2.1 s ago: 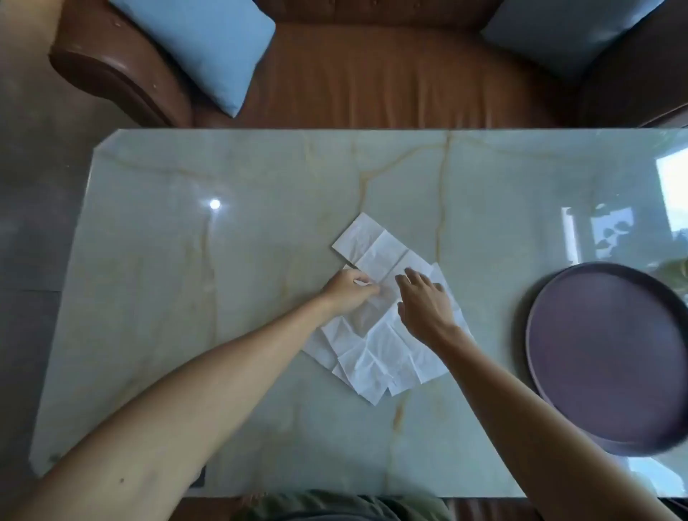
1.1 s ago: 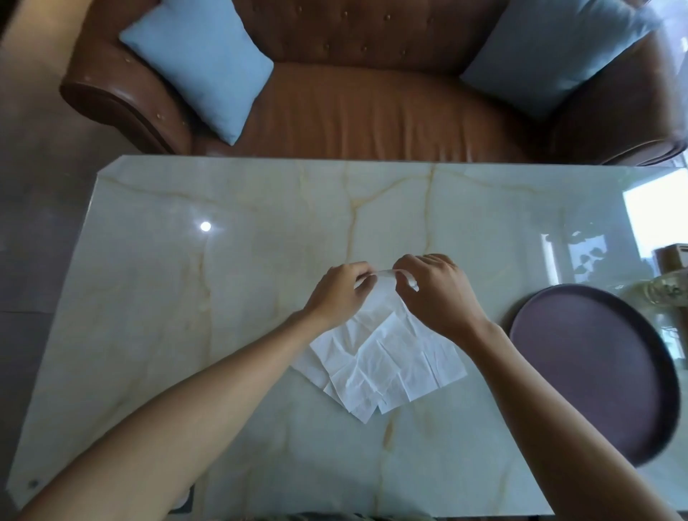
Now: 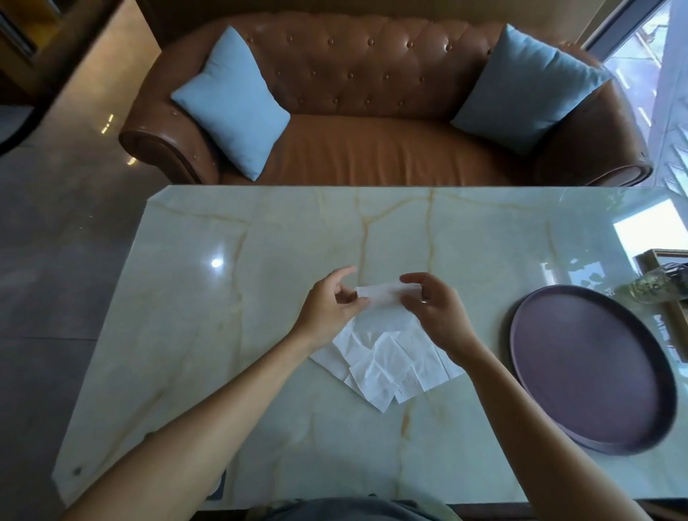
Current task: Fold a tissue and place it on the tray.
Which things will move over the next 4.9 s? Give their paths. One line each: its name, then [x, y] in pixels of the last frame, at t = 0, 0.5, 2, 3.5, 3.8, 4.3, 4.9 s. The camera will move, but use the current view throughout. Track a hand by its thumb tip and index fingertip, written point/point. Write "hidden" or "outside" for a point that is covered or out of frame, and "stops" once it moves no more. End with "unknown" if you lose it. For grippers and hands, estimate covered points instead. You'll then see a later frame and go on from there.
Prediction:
white paper tissue: [385, 303] [376, 306] [369, 301] [406, 325] [480, 334] [567, 354] [574, 368]
left hand: [369, 298]/[358, 269] [359, 300]/[361, 303] [354, 284]/[378, 296] [401, 300]/[400, 308] [477, 312]/[473, 319] [550, 344]/[551, 340] [555, 352]/[554, 348]
right hand: [406, 299]/[400, 280] [394, 297]/[391, 299] [402, 289]/[401, 297] [458, 321]/[453, 329] [494, 338]/[479, 335] [588, 363]/[578, 367] [598, 377]/[597, 387]

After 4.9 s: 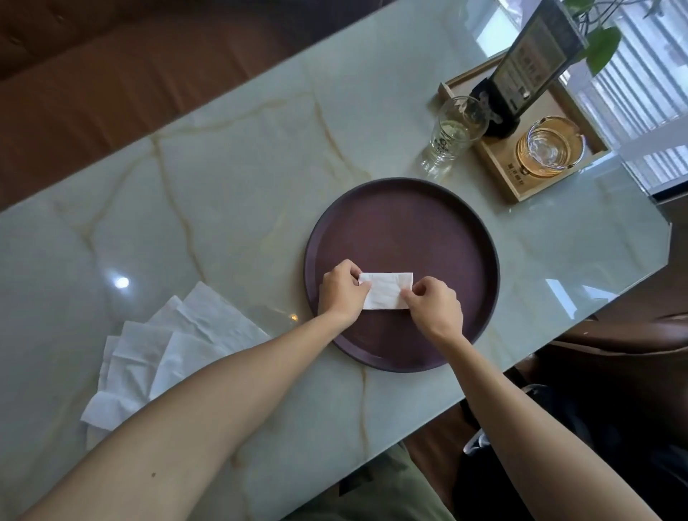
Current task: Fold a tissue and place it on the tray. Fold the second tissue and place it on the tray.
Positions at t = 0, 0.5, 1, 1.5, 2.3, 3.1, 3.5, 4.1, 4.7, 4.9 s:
white paper tissue: [386, 291] [368, 295] [344, 323] stops
white paper tissue: [134, 365] [134, 365] [134, 365] [158, 367] [154, 375] [124, 355] [111, 374] [98, 379] [94, 387] [85, 364]
left hand: [364, 282]/[360, 279] [323, 289]/[315, 285] [148, 357]/[127, 346] [148, 432]/[123, 421] [90, 449]/[73, 428] [44, 405]/[70, 396] [7, 428]/[35, 420] outside/[8, 436] outside [32, 409]/[38, 369]
right hand: [410, 290]/[413, 300] [386, 281]/[389, 285] [177, 337]/[188, 302] [160, 362]/[162, 330] [135, 366]/[114, 360] [54, 360]/[31, 361] [57, 396]/[66, 382] [40, 381]/[79, 372] [20, 379]/[50, 371] [15, 377]/[57, 371]

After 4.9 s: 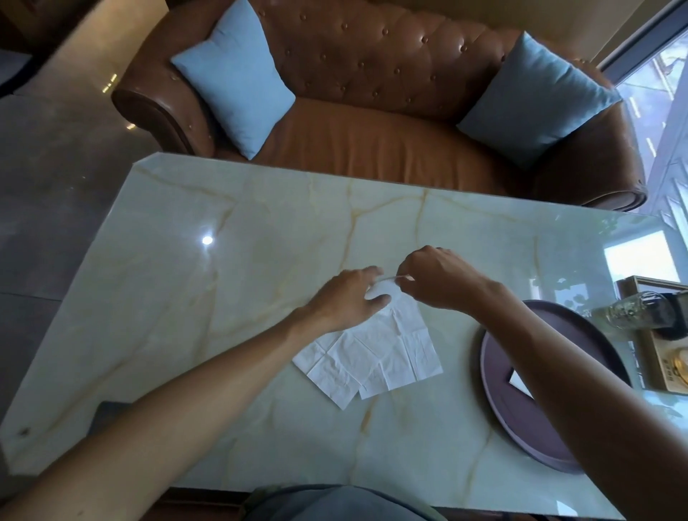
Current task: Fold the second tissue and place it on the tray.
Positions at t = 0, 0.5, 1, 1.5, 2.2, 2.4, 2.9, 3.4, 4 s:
white paper tissue: [387, 290] [397, 294] [363, 324] [344, 326] [341, 327] [351, 315] [369, 288] [373, 281] [392, 295]
left hand: [386, 295]/[381, 276] [375, 285]/[397, 281] [363, 285]/[373, 287] [365, 359]/[358, 344] [366, 363]/[357, 345] [358, 339]/[357, 330] [354, 279]/[357, 281] [358, 262]/[361, 269] [364, 289]/[358, 264]
right hand: [406, 274]/[410, 285] [414, 269]/[412, 253] [412, 281]/[407, 287] [386, 346]/[382, 343] [364, 332]/[365, 336] [369, 319]/[366, 324] [377, 276]/[376, 280] [409, 265]/[407, 272] [405, 287]/[396, 289]

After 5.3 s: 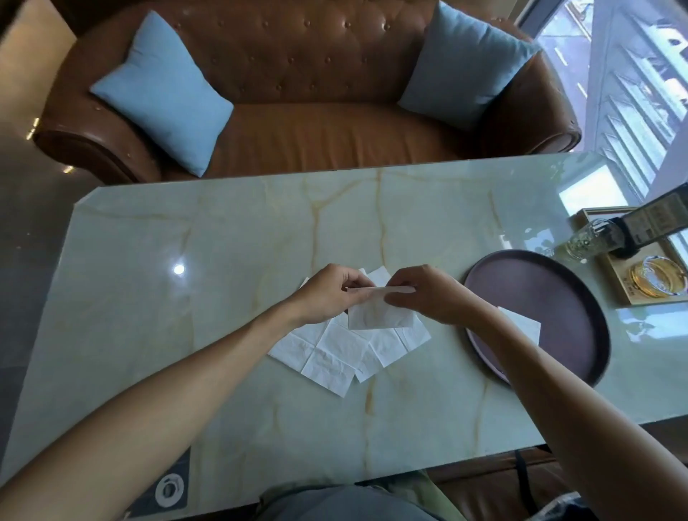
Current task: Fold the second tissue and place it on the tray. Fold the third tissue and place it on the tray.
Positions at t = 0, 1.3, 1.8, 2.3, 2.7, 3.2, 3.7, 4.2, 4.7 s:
white paper tissue: [380, 308] [525, 324] [519, 328] [514, 329] [515, 329] [524, 328] stops
white paper tissue: [323, 350] [323, 350] [323, 350] [323, 350] [323, 350] [323, 350] [323, 350] [317, 337] [321, 333]
left hand: [378, 289]/[378, 293] [508, 319]/[509, 313] [505, 318]/[502, 319] [500, 318]/[495, 316] [497, 316]/[493, 313] [455, 296]/[445, 293] [330, 317]/[313, 309] [321, 361]/[306, 346] [300, 351]/[302, 350]
right hand: [390, 296]/[390, 295] [542, 331]/[535, 331] [542, 334]/[540, 340] [541, 332]/[543, 338] [549, 340]/[549, 344] [505, 301]/[506, 302] [364, 309]/[368, 293] [345, 313]/[331, 297] [348, 305]/[343, 308]

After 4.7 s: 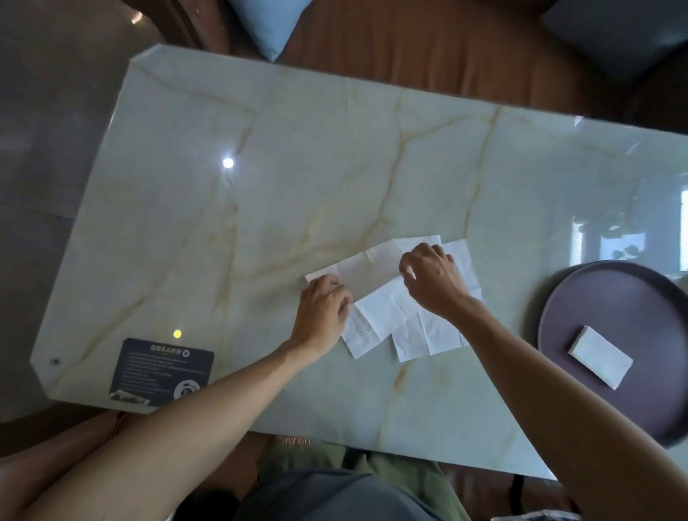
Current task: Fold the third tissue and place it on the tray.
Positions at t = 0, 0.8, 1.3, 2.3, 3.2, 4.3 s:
white paper tissue: [371, 292] [410, 266] [427, 288] [456, 277] [499, 279] [449, 273]
left hand: [343, 305]/[347, 304] [378, 241]/[371, 261] [382, 237]/[408, 267] [423, 268]/[420, 247] [473, 269]/[469, 275] [413, 249]/[408, 259]
right hand: [412, 272]/[405, 273] [470, 252]/[474, 253] [506, 279]/[501, 250] [527, 283]/[514, 268] [555, 275]/[546, 269] [517, 245]/[508, 251]

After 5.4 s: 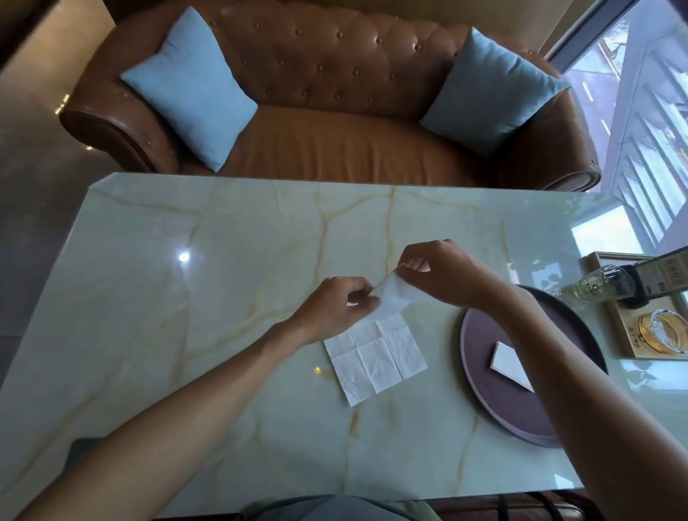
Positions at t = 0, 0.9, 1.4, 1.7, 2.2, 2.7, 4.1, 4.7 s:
white paper tissue: [393, 293] [388, 286] [387, 298] [384, 296] [376, 297] [376, 298] [415, 327] [474, 342]
left hand: [376, 298]/[373, 305] [367, 275]/[385, 272] [374, 277]/[379, 281] [363, 271]/[368, 276] [359, 271]/[357, 273] [367, 289]/[371, 276] [407, 306]/[409, 314] [468, 317]/[467, 325]
right hand: [402, 268]/[399, 275] [396, 280]/[391, 262] [393, 275]/[396, 284] [404, 273]/[408, 287] [396, 280]/[392, 285] [387, 315]/[390, 282] [424, 312]/[423, 313] [518, 333]/[510, 334]

